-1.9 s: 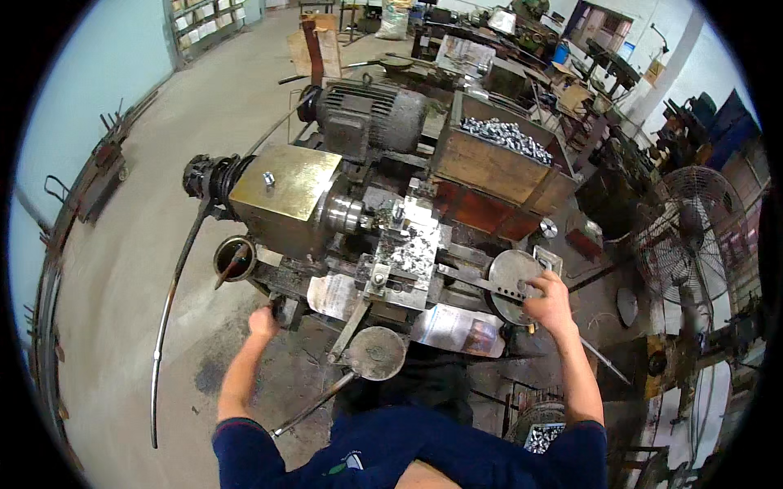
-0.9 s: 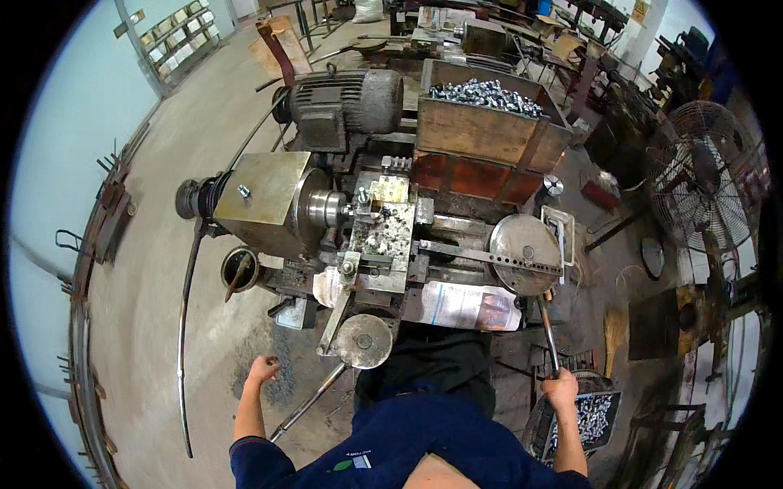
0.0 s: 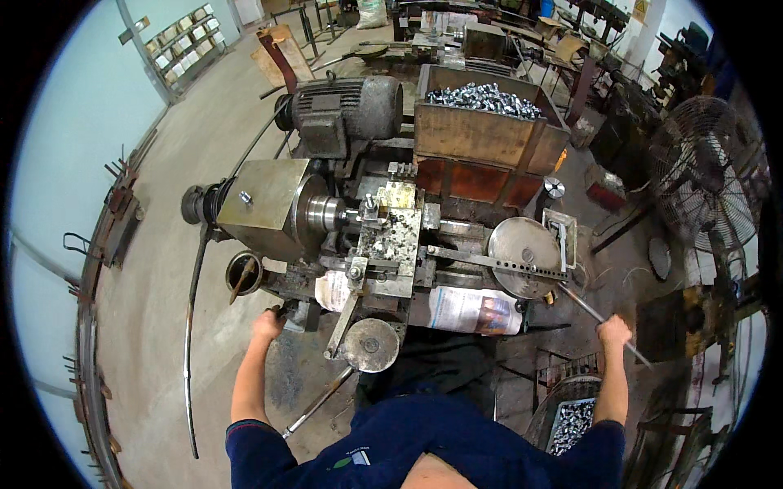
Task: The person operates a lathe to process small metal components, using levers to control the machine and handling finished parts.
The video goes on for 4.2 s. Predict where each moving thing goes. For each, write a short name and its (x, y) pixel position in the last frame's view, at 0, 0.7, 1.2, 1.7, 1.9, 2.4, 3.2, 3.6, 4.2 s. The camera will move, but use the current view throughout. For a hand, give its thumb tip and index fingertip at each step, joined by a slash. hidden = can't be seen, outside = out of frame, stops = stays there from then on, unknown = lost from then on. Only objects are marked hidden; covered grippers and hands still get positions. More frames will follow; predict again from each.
long bent metal clamping lever: (190, 312) (190, 312) (194, 300) (215, 326) (214, 318) (212, 304) (204, 288) (204, 286) (219, 282)
straight steel carriage feed lever: (599, 320) (618, 324) stops
small shiny metal part: hidden hidden hidden hidden hidden hidden hidden (574, 407) (575, 346)
left hand: (286, 319)/(277, 308) (297, 318)/(286, 316) (195, 310)/(193, 303) (221, 347)/(216, 359) (222, 347)/(216, 350) (223, 336)/(222, 332) (216, 321)/(220, 317) (213, 323)/(217, 318) (245, 307)/(245, 290)
right hand: (603, 329)/(611, 327) (568, 282)/(572, 260) (363, 241)/(359, 226) (355, 237)/(352, 229) (359, 231)/(360, 220) (516, 138)/(512, 112) (579, 413)/(580, 413) (573, 407)/(575, 404) (572, 367)/(576, 345)

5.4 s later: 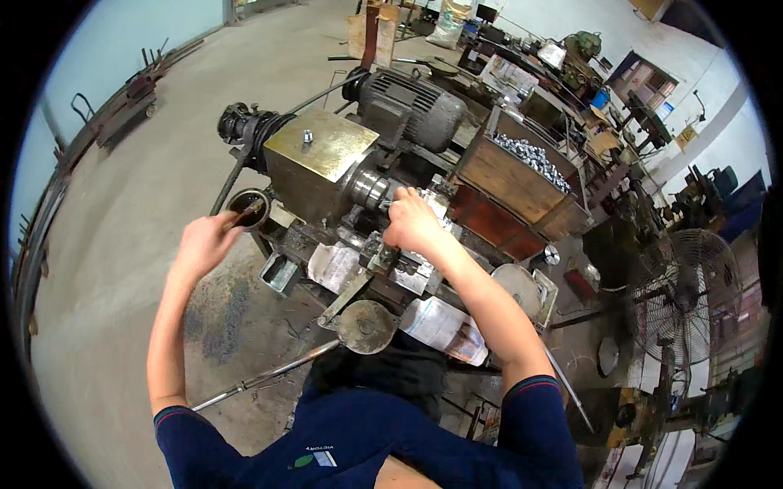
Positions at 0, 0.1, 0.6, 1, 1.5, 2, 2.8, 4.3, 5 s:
long bent metal clamping lever: (213, 214) (196, 253) (190, 266) (161, 227) (175, 232) (175, 232) (175, 232) (175, 232) (200, 233)
straight steel carriage feed lever: (565, 381) (565, 381) (565, 381) (565, 381) (565, 381) (547, 387) (502, 385) (567, 382) (567, 382)
small shiny metal part: (394, 199) (392, 194) (393, 193) (391, 193) (382, 202) (382, 202) (382, 202) (382, 196) (440, 185)
left hand: (239, 233)/(235, 226) (201, 257)/(193, 247) (188, 278)/(184, 277) (152, 248)/(151, 240) (271, 281)/(269, 269) (235, 287)/(235, 280) (250, 290)/(251, 283) (169, 220)/(166, 221) (201, 262)/(198, 260)
right hand: (393, 234)/(395, 221) (388, 223)/(393, 212) (383, 205)/(393, 201) (383, 207)/(386, 199) (527, 315)/(528, 299) (544, 401)/(551, 396) (490, 427)/(494, 426) (385, 224)/(384, 211) (444, 207)/(448, 198)

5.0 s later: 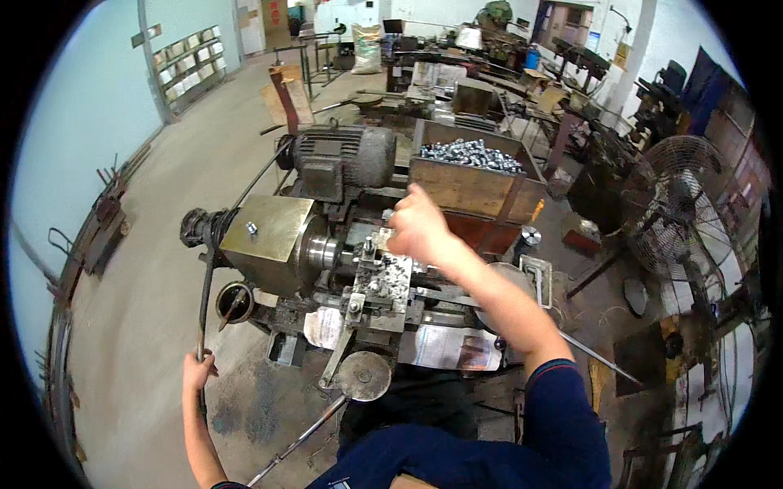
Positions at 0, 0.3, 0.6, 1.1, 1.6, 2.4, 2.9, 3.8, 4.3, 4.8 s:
long bent metal clamping lever: (202, 333) (204, 324) (199, 324) (199, 306) (202, 327) (203, 353) (199, 354) (181, 331) stops
straight steel carriage feed lever: (593, 355) (593, 355) (593, 355) (593, 355) (593, 355) (593, 355) (593, 355) (593, 355) (583, 356) (529, 380)
small shiny metal part: hidden hidden hidden (568, 438) (586, 429) (351, 242) (343, 243) (349, 254) stops
left hand: (211, 358)/(208, 356) (211, 351)/(210, 351) (201, 348)/(200, 349) (205, 336)/(205, 338) (205, 347)/(206, 348) (216, 379)/(205, 379) (209, 379)/(203, 379) (284, 354)/(277, 345) (258, 365)/(256, 358) (260, 397)/(257, 390)
right hand: (398, 242)/(401, 231) (480, 215)/(477, 179) (572, 332)/(574, 315) (562, 446)/(563, 442) (581, 431)/(585, 423) (358, 272)/(357, 261) (337, 260)/(343, 252) (509, 306)/(504, 290) (585, 369)/(590, 364) (526, 426)/(535, 421)

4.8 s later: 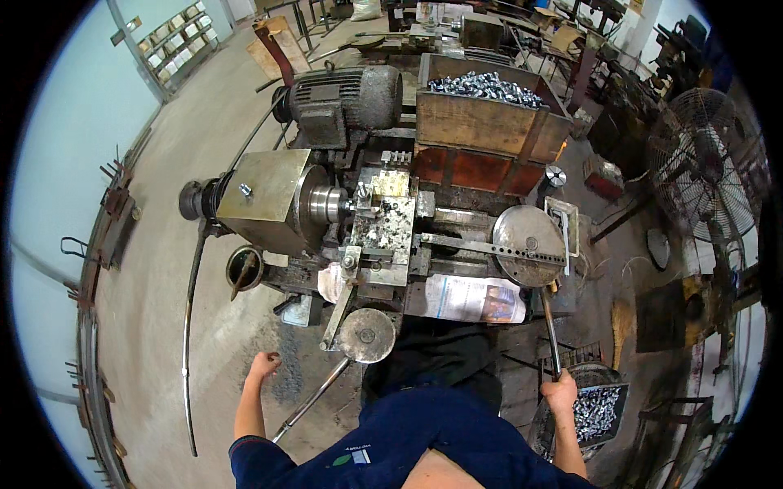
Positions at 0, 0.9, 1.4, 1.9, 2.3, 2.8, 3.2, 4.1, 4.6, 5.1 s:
long bent metal clamping lever: (188, 309) (188, 309) (188, 309) (188, 309) (210, 320) (210, 310) (199, 304) (210, 287) (209, 284) (201, 303)
straight steel carriage feed lever: (552, 336) (605, 304) (613, 310) stops
small shiny metal part: hidden hidden hidden hidden hidden hidden hidden hidden (606, 396) (619, 382)
left hand: (279, 363)/(277, 357) (291, 309)/(281, 307) (297, 313)/(287, 311) (177, 327)/(176, 331) (226, 345)/(218, 354) (226, 334)/(226, 331) (215, 330)/(215, 330) (230, 322)/(231, 320) (217, 327)/(220, 323) (208, 331)/(199, 317)
right hand: (548, 385)/(557, 378) (607, 321)/(616, 305) (562, 281)/(564, 257) (353, 232)/(350, 222) (351, 227)/(352, 221) (488, 127)/(483, 96) (608, 266)/(613, 246) (596, 396)/(599, 394) (604, 395)/(604, 395) (610, 389)/(615, 382)

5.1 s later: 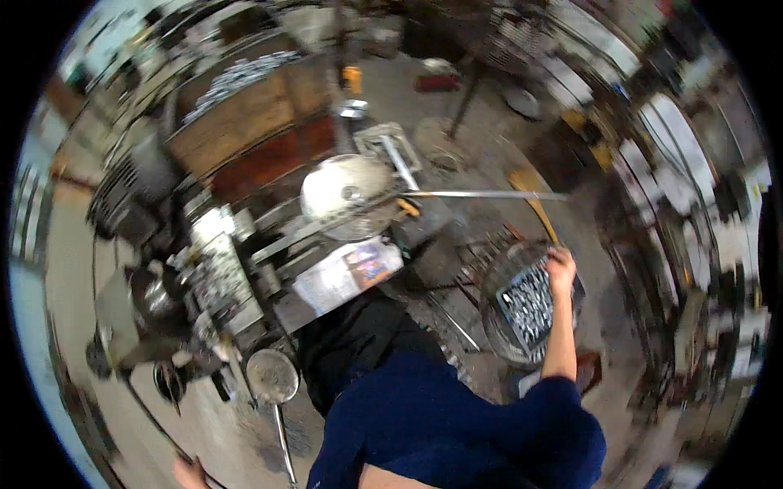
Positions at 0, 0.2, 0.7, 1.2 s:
long bent metal clamping lever: (161, 432) (181, 475) stops
small shiny metal part: (554, 252) (465, 230) (227, 320) (208, 319)
left hand: (184, 449)/(170, 443) (182, 396)/(167, 377) (232, 323)/(224, 297) (216, 323)/(203, 300)
right hand: (549, 263)/(549, 254) (473, 254)/(466, 239) (271, 346)/(243, 335) (251, 350)/(232, 341)

